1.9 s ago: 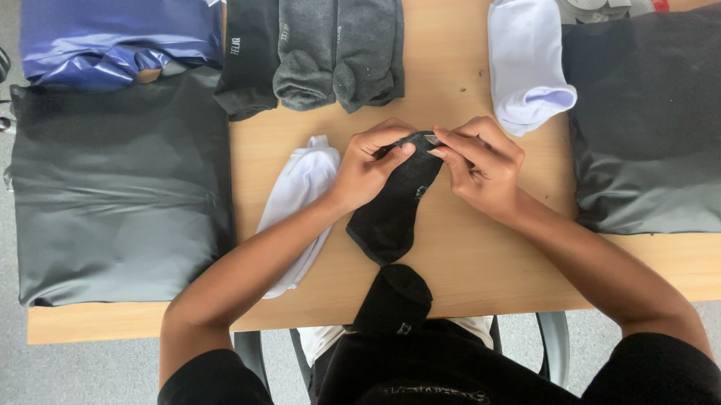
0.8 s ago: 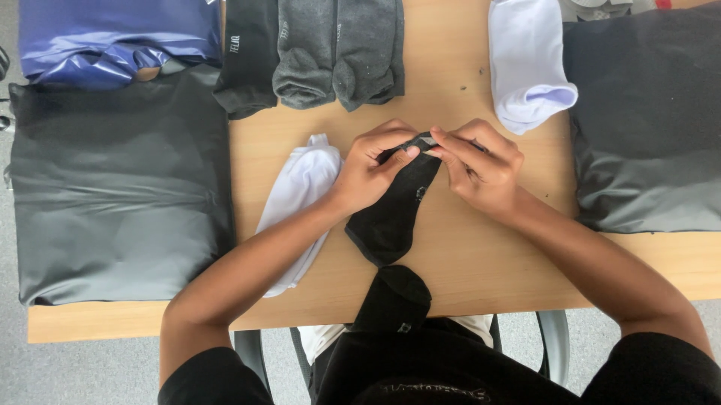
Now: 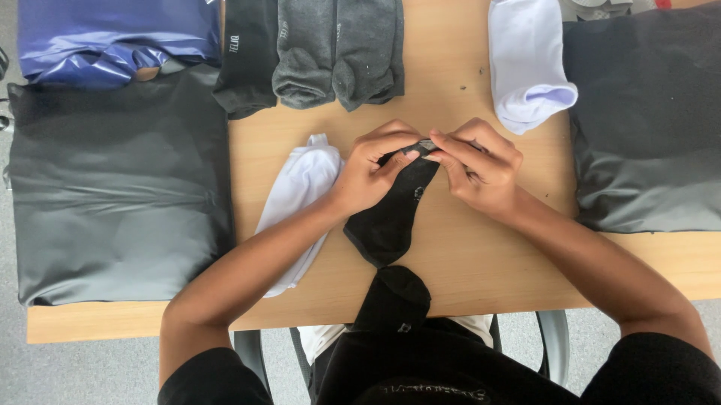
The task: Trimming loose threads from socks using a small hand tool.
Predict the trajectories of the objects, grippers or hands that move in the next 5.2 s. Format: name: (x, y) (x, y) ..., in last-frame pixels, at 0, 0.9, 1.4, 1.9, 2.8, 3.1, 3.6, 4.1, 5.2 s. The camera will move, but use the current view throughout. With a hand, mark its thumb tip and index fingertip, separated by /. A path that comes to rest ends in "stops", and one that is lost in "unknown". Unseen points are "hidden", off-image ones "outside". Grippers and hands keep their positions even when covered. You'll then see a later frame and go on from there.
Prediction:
small thread snips: (447, 151) (468, 138) (448, 146) stops
left hand: (417, 145)/(432, 147) (411, 136)/(427, 134) (410, 138)/(423, 144) (409, 138)/(421, 146) (414, 143)/(417, 137) (414, 144)/(416, 137) stops
right hand: (435, 145)/(431, 131) (451, 131)/(452, 116) (431, 142)/(433, 124) (433, 142)/(431, 127) (429, 143)/(430, 124) (430, 143)/(430, 126) (432, 141)/(431, 127) (430, 142)/(436, 125) (431, 144)/(430, 131)

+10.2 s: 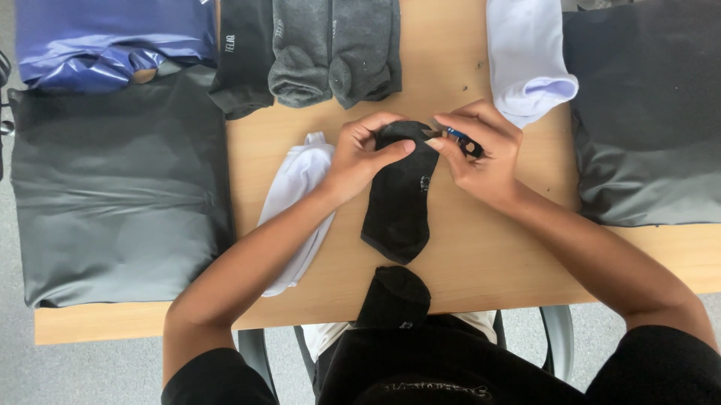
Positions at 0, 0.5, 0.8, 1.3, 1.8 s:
small thread snips: (456, 137) (440, 144) (440, 145) (440, 146) (449, 142)
right hand: (430, 134)/(437, 116) (424, 142)/(425, 122) (425, 142)/(426, 124) (427, 142)/(425, 125) (434, 132)/(432, 120)

